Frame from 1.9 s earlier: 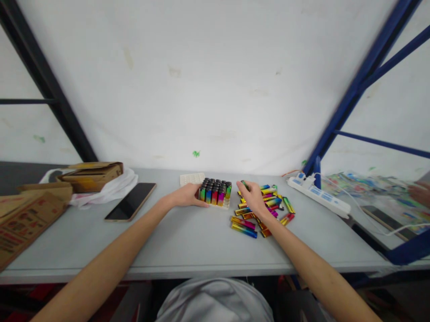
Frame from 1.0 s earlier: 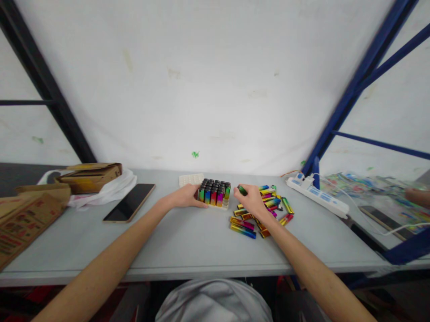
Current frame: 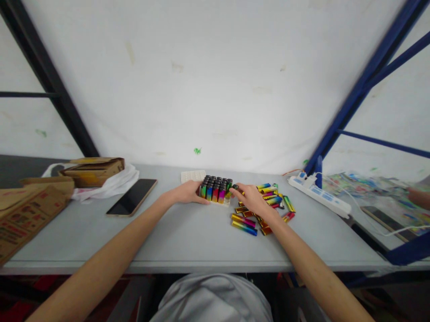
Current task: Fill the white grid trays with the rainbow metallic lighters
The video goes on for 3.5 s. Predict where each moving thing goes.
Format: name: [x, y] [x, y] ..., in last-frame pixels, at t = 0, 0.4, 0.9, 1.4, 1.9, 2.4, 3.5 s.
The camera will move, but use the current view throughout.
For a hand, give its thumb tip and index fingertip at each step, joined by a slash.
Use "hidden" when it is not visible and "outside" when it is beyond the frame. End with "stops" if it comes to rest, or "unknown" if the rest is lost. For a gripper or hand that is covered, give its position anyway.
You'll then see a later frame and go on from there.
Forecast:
red rainbow metallic lighter: hidden hidden [246, 190] [245, 188] [247, 182] [244, 179] [241, 186]
right hand: [231, 189]/[235, 195] [227, 194]/[233, 196] [254, 188]/[250, 185] [251, 188]/[250, 188] [251, 175]/[247, 173] [239, 180]/[236, 179] [234, 184]/[240, 194]

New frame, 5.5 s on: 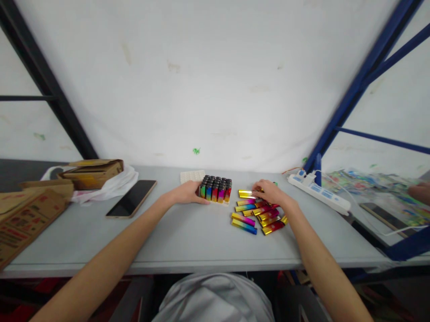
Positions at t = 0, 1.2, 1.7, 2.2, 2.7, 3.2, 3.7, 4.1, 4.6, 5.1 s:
white grid tray: [215, 199] [215, 199] [215, 198] [215, 199] [215, 199] [216, 199] [226, 190] [232, 180] stops
white grid tray: [192, 176] [192, 176] [192, 176] [192, 176] [192, 176] [192, 176] [192, 176] [192, 176] [194, 180] [224, 196]
pink-gold metallic lighter: hidden [237, 182] [242, 185] [235, 195] [228, 197] [227, 196] [237, 186] [242, 177] [242, 178] hidden
blue rainbow metallic lighter: hidden hidden hidden hidden hidden hidden [259, 190] [260, 188] [263, 177] [250, 177]
left hand: [209, 203]/[209, 190] [209, 204]/[210, 189] [210, 203]/[209, 190] [209, 203]/[210, 188] [209, 204]/[210, 189] [209, 203]/[207, 192] [221, 194]/[216, 187] [229, 187]/[221, 183] [189, 188]/[190, 179] [220, 206]/[217, 187]

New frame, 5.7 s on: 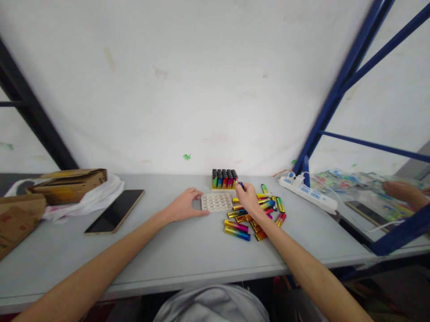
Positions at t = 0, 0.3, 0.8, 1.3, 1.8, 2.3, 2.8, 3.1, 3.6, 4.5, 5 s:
blue rainbow metallic lighter: [241, 186] [235, 183] [208, 191] [206, 192] [206, 192] [206, 192] [206, 192] [206, 192] [206, 192] [206, 192] hidden
gold metallic lighter: hidden hidden hidden hidden [270, 192] [245, 179] [226, 192] [223, 188] [225, 188] [212, 195] [209, 194]
right hand: [235, 183]/[239, 194] [229, 183]/[230, 190] [207, 191]/[212, 195] [225, 189]/[226, 188] [265, 197]/[264, 195] [247, 180]/[243, 180] [220, 181]/[221, 190] [217, 183]/[224, 195] [219, 185]/[226, 194] [210, 195]/[214, 197] [241, 179]/[242, 182]

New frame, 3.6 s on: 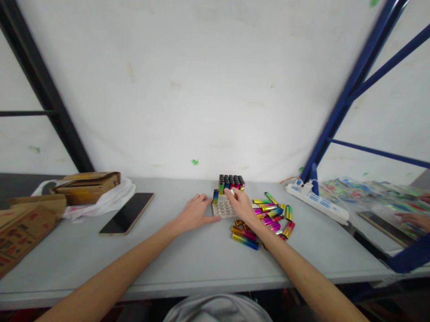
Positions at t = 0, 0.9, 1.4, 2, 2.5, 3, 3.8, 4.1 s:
gold metallic lighter: [232, 193] [219, 200] [216, 200] [216, 200] [216, 200] [216, 200] hidden hidden
green rainbow metallic lighter: [271, 198] [271, 198] [265, 190] [260, 185] [241, 192] [239, 196] [219, 197] [217, 202]
right hand: [226, 191]/[233, 200] [218, 200]/[221, 202] [248, 185]/[249, 188] [256, 185]/[257, 185] [232, 189]/[239, 199] [232, 194]/[238, 203] [222, 199]/[226, 205] [219, 202]/[223, 205]

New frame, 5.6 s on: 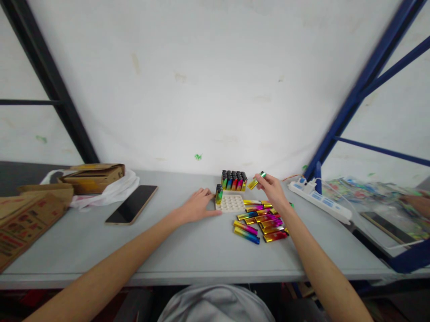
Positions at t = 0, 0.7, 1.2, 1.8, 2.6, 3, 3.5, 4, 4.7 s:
green rainbow metallic lighter: [257, 181] [240, 193] [237, 190] [223, 199] [220, 199] stops
gold metallic lighter: [252, 202] [252, 202] [252, 202] [252, 202] [252, 202] [252, 195] [247, 188] [244, 188] [230, 203]
right hand: [256, 175]/[255, 182] [232, 189]/[241, 200] [231, 190]/[236, 198] [222, 198]/[226, 204] [255, 194]/[255, 194] [253, 197]/[254, 195] [249, 179]/[246, 183] [239, 187]/[246, 197] [226, 196]/[235, 204]

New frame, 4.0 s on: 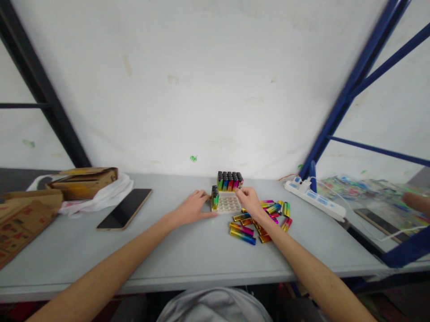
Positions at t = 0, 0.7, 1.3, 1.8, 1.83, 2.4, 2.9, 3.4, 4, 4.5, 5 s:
gold metallic lighter: [239, 190] [225, 205] [217, 205] [212, 206] stops
magenta rainbow metallic lighter: hidden [265, 203] [265, 203] [264, 200] [263, 200] [242, 188] [235, 185] [228, 189] [220, 192] stops
right hand: [234, 189]/[242, 199] [222, 197]/[231, 205] [220, 202]/[226, 204] [264, 205]/[261, 203] [263, 205]/[261, 203] [243, 188]/[240, 188] [231, 182]/[230, 191] unknown

